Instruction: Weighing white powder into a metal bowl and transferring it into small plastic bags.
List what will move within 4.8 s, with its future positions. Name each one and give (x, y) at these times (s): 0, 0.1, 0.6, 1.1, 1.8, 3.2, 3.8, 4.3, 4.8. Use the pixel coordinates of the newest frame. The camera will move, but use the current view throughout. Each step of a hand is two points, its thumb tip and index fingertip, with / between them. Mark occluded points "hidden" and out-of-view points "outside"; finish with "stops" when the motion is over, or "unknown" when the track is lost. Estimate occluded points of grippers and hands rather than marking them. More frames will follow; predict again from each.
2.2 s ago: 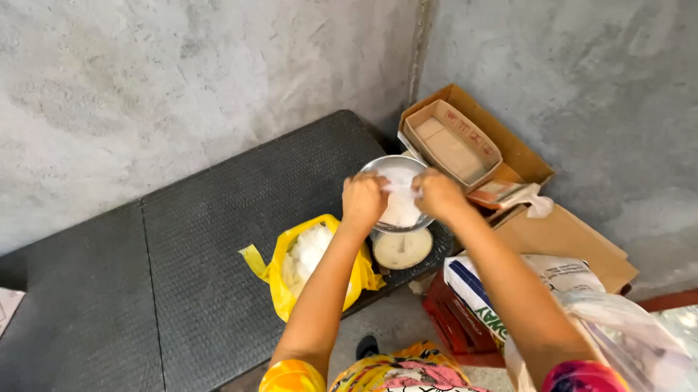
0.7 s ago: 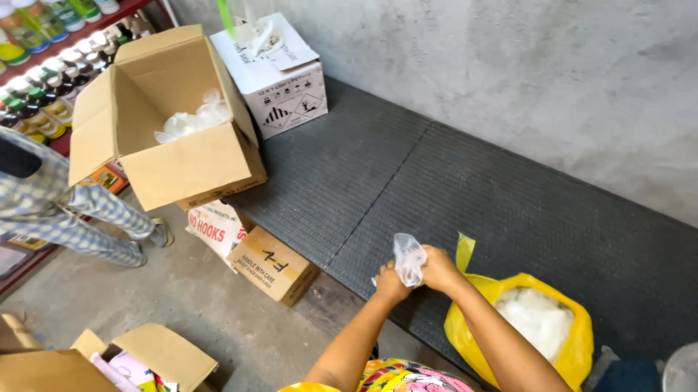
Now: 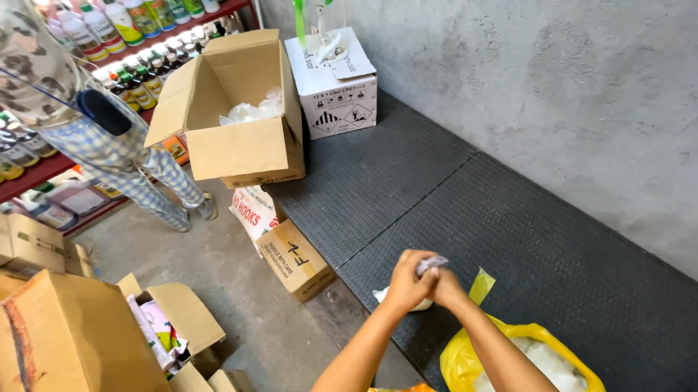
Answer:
small clear plastic bag of white powder: (419, 292) (419, 294) (403, 291) (400, 295) (417, 300) (472, 281) (437, 294) (435, 290) (431, 292)
left hand: (435, 273)/(435, 258) (426, 284)/(412, 253) (426, 302)/(414, 274) (424, 294)/(419, 277) (419, 286)/(419, 287) (451, 247)/(453, 243) (433, 270)/(435, 267) (435, 280)/(436, 281) (428, 287)/(431, 287)
right hand: (418, 284)/(417, 276) (426, 278)/(419, 272) (417, 294)/(411, 286) (422, 291)/(391, 265) (427, 300)/(430, 298) (468, 241)/(454, 234) (449, 258)/(443, 256) (438, 289)/(441, 282) (433, 293)/(434, 289)

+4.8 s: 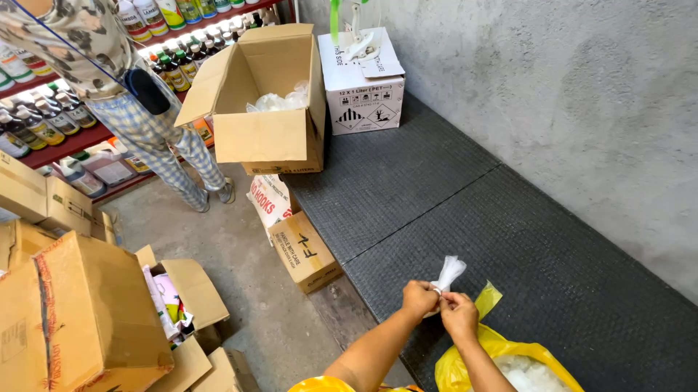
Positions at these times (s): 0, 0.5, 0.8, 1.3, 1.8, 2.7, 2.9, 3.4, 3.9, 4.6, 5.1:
small clear plastic bag of white powder: (440, 296) (438, 307) (436, 305) (439, 305) (441, 309) (393, 294) (357, 291) (288, 254) (270, 167) (287, 89) (304, 125)
left hand: (437, 291)/(439, 291) (442, 298)/(439, 297) (442, 290)/(438, 293) (439, 285)/(437, 288) (430, 303)/(430, 294) (377, 283)/(375, 280) (340, 279)/(338, 275) (266, 242)/(264, 238) (249, 152)/(249, 148) (272, 73)/(271, 70) (293, 119)/(299, 117)
right hand: (441, 297)/(443, 294) (446, 299)/(448, 298) (444, 298)/(446, 298) (444, 287)/(442, 291) (451, 303)/(453, 290) (411, 287)/(411, 284) (378, 283)/(378, 279) (318, 248)/(319, 244) (296, 169)/(297, 165) (309, 89)/(311, 87) (318, 121)/(319, 119)

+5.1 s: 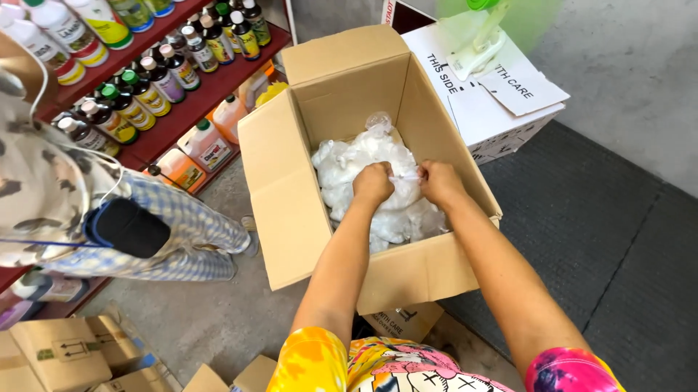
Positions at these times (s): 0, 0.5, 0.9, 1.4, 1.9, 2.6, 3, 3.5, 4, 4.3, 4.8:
left hand: (385, 181)/(390, 175) (388, 181)/(391, 171) (432, 180)/(438, 164) (556, 330)/(570, 319) outside outside outside outside outside outside outside
right hand: (422, 179)/(421, 174) (415, 173)/(413, 165) (446, 193)/(465, 170) (555, 336)/(580, 322) outside outside outside outside outside outside outside

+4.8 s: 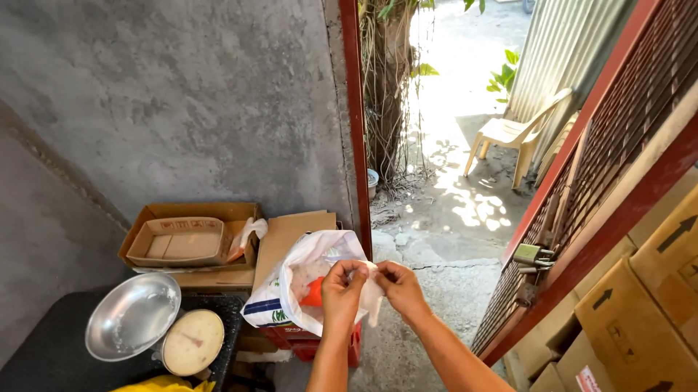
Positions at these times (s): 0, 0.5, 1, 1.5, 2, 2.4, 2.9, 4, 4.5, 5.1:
small clear plastic bag: (371, 292) (372, 291) (379, 272) (381, 283) (369, 278) (353, 277) (373, 286) (380, 295) (337, 295) (209, 322)
left hand: (365, 269)/(362, 268) (356, 267)/(357, 266) (342, 272)/(346, 273) (366, 265)/(368, 258) (351, 259)/(354, 254) (301, 264)/(302, 257) (359, 277)/(362, 277) (362, 296)/(356, 292) (305, 281)/(304, 272) (177, 324)/(178, 315)
right hand: (374, 274)/(370, 273) (376, 272)/(382, 278) (403, 259)/(399, 250) (389, 270)/(395, 268) (389, 277)/(399, 271) (405, 270)/(401, 269) (379, 275)/(378, 279) (401, 260)/(395, 255) (348, 282)/(342, 285) (213, 314)/(214, 313)

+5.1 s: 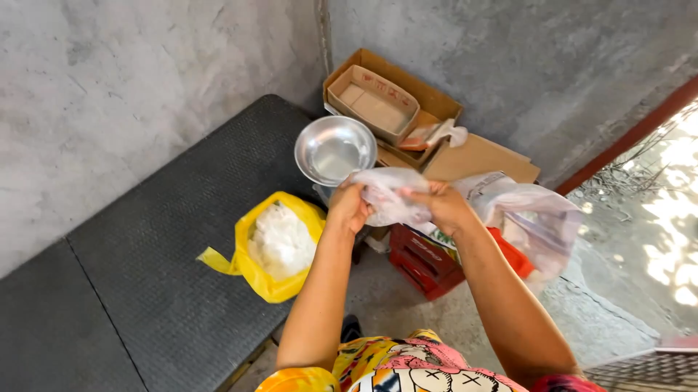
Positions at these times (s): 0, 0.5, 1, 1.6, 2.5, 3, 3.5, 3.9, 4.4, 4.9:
small clear plastic bag: (388, 196) (348, 143) (328, 139) (327, 148) (330, 153) stops
red plastic scoop: (509, 254) (509, 254) (509, 254) (509, 254) (509, 254) (509, 254) (501, 243) (489, 232) (505, 242) (491, 242)
white printed sack of powder: (513, 223) (513, 223) (513, 223) (513, 223) (513, 223) (513, 223) (497, 228) (500, 211) (482, 226) (485, 231)
left hand: (366, 180)/(370, 172) (336, 126)/(332, 104) (297, 144)/(306, 127) (304, 156)/(304, 139) (322, 171)/(314, 147) (383, 184)/(384, 164) (483, 224)/(474, 200) (486, 178)/(471, 166) (470, 213)/(468, 182) (472, 217)/(494, 195)
right hand: (405, 195)/(402, 194) (349, 142)/(355, 129) (348, 113)/(345, 104) (343, 142)/(329, 113) (346, 160)/(332, 125) (396, 190)/(394, 172) (516, 235)/(519, 225) (505, 231)/(503, 223) (515, 250)/(526, 246) (500, 253)/(510, 248)

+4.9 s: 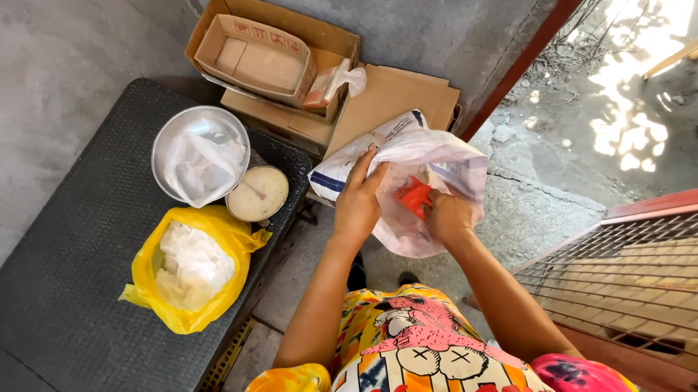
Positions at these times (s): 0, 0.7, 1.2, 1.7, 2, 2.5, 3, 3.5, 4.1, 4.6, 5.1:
small clear plastic bag: (203, 163) (203, 163) (203, 163) (203, 163) (186, 174) (191, 173) (197, 157) stops
red plastic scoop: (414, 197) (416, 199) (424, 212) (280, 195) (211, 176) (198, 159) (260, 158) (451, 204) (421, 220) (427, 177) (418, 208)
white printed sack of powder: (409, 183) (411, 181) (418, 173) (419, 182) (419, 182) (419, 182) (419, 182) (397, 179) (373, 181) (378, 174) (391, 178)
left hand: (370, 194)/(385, 164) (372, 190)/(389, 164) (340, 193)/(336, 169) (160, 213)/(147, 191) (185, 194)/(179, 174) (178, 193)/(167, 164) (168, 191)/(150, 174) (381, 228)/(334, 211) (356, 223)/(370, 219) (366, 212)/(377, 207) (371, 213)/(339, 203)
right hand: (423, 208)/(432, 200) (430, 208)/(438, 200) (455, 224)/(459, 214) (295, 200)/(305, 190) (217, 184)/(214, 167) (198, 164)/(202, 162) (268, 169)/(281, 156) (484, 197)/(480, 207) (438, 213)/(441, 206) (454, 190)/(458, 182) (434, 216)/(442, 208)

